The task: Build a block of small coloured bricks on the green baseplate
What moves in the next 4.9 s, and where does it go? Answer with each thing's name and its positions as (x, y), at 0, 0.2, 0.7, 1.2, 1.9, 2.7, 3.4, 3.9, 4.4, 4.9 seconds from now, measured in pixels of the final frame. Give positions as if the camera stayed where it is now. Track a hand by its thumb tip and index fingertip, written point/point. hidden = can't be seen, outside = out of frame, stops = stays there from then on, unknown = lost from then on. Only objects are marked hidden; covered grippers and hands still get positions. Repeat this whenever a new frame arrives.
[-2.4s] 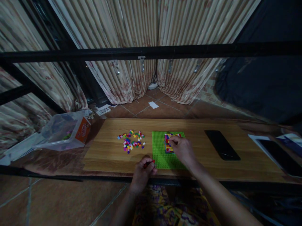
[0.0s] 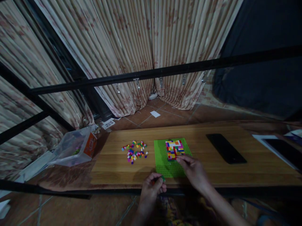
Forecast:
small red brick: (176, 158) (173, 149) (171, 149) hidden hidden hidden hidden hidden hidden hidden
small green brick: (163, 178) (161, 179) (158, 175) (158, 175) (160, 172) (169, 180) (175, 149) hidden hidden hidden
small orange brick: hidden hidden hidden hidden hidden hidden hidden hidden (159, 179) (159, 188)
left hand: (164, 178)/(162, 178) (162, 178)/(160, 177) (159, 175)/(157, 176) (159, 174)/(157, 175) (161, 172)/(159, 169) (170, 177)/(171, 179) (168, 178)/(168, 179) (167, 178)/(168, 180) (157, 167)/(164, 169) (153, 174)/(161, 174)
right hand: (176, 159)/(174, 161) (175, 150)/(172, 151) (172, 149)/(171, 151) (173, 153)/(172, 152) (173, 164)/(167, 159) (171, 183)/(172, 190) (176, 149)/(174, 151) (176, 150)/(173, 152) (179, 154)/(173, 151) (167, 189)/(160, 181)

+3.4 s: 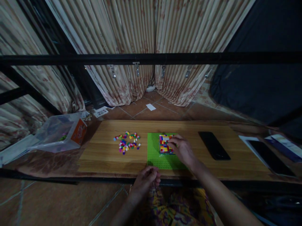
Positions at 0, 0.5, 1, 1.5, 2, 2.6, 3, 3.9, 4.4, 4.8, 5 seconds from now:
small orange brick: hidden hidden (150, 170) (149, 179) (155, 179) (160, 176) (165, 165) hidden hidden hidden hidden
left hand: (158, 170)/(158, 171) (158, 170)/(157, 172) (148, 159)/(155, 161) (144, 166)/(153, 167) (154, 175)/(157, 175) (161, 176)/(158, 175) (160, 168)/(160, 168) (158, 170)/(158, 170) stops
right hand: (169, 143)/(167, 145) (168, 144)/(166, 146) (171, 148)/(166, 145) (156, 180)/(150, 172) (156, 182)/(151, 179) (164, 177)/(158, 178) (169, 166)/(164, 164) (170, 142)/(167, 145) (174, 144)/(169, 143) (173, 146)/(167, 144) (173, 147)/(167, 144)

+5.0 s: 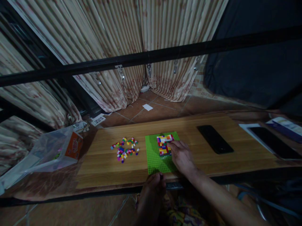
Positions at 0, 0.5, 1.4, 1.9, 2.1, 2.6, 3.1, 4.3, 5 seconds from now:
pile of small coloured bricks: (125, 149) (125, 149) (125, 149) (125, 149) (125, 149) (125, 149) (125, 149) (128, 148) (137, 152)
small dark purple brick: (161, 176) (162, 173) (171, 144) (170, 143) (173, 143) hidden hidden hidden hidden
left hand: (159, 175)/(160, 175) (161, 174)/(162, 173) (161, 178)/(162, 178) (161, 180)/(161, 179) (161, 180)/(161, 180) (160, 180)/(161, 180) (160, 179)/(162, 180) (123, 145)/(122, 138) (130, 148)/(133, 143)
right hand: (172, 148)/(166, 145) (167, 174)/(162, 172) (173, 145)/(170, 145) (172, 143)/(169, 142) (174, 143)/(172, 142) (171, 141)/(176, 133) (170, 142)/(173, 135) (128, 146)/(129, 138) (136, 150)/(131, 142)

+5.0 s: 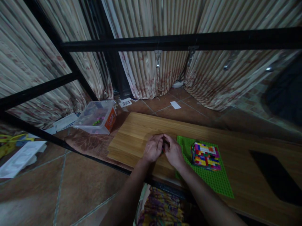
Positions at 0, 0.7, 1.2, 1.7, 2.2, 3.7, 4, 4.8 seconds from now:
small green brick: hidden hidden (175, 151) (198, 167) (217, 181) (216, 155) (225, 156) (213, 154)
small green brick: hidden hidden hidden (194, 166) (212, 181) hidden hidden hidden
left hand: (162, 140)/(165, 136) (160, 139)/(162, 135) (172, 152)/(173, 151) (199, 171)/(195, 168) (216, 188)/(210, 181) (201, 195)/(198, 194) (199, 196)/(196, 194) (205, 195)/(201, 194)
right hand: (166, 145)/(163, 135) (169, 145)/(165, 136) (175, 153)/(172, 141) (201, 172)/(194, 166) (222, 184)/(212, 179) (219, 157)/(215, 154) (227, 159)/(221, 155) (217, 153)/(215, 151)

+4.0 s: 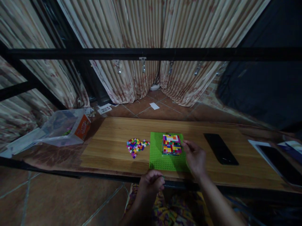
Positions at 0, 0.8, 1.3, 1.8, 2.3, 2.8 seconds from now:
small green brick: (183, 143) (176, 143) hidden hidden hidden hidden
small green brick: hidden hidden (162, 168) (167, 169) (182, 145) (180, 142)
left hand: (164, 178)/(163, 178) (167, 177)/(166, 177) (164, 169)/(163, 169) (166, 169)/(166, 175) (165, 174)/(165, 176) (163, 175)/(164, 179)
right hand: (184, 144)/(182, 142) (178, 141)/(178, 140) (176, 164)/(170, 159) (171, 173)/(165, 168) (183, 145)/(180, 143) (182, 144)/(180, 141)

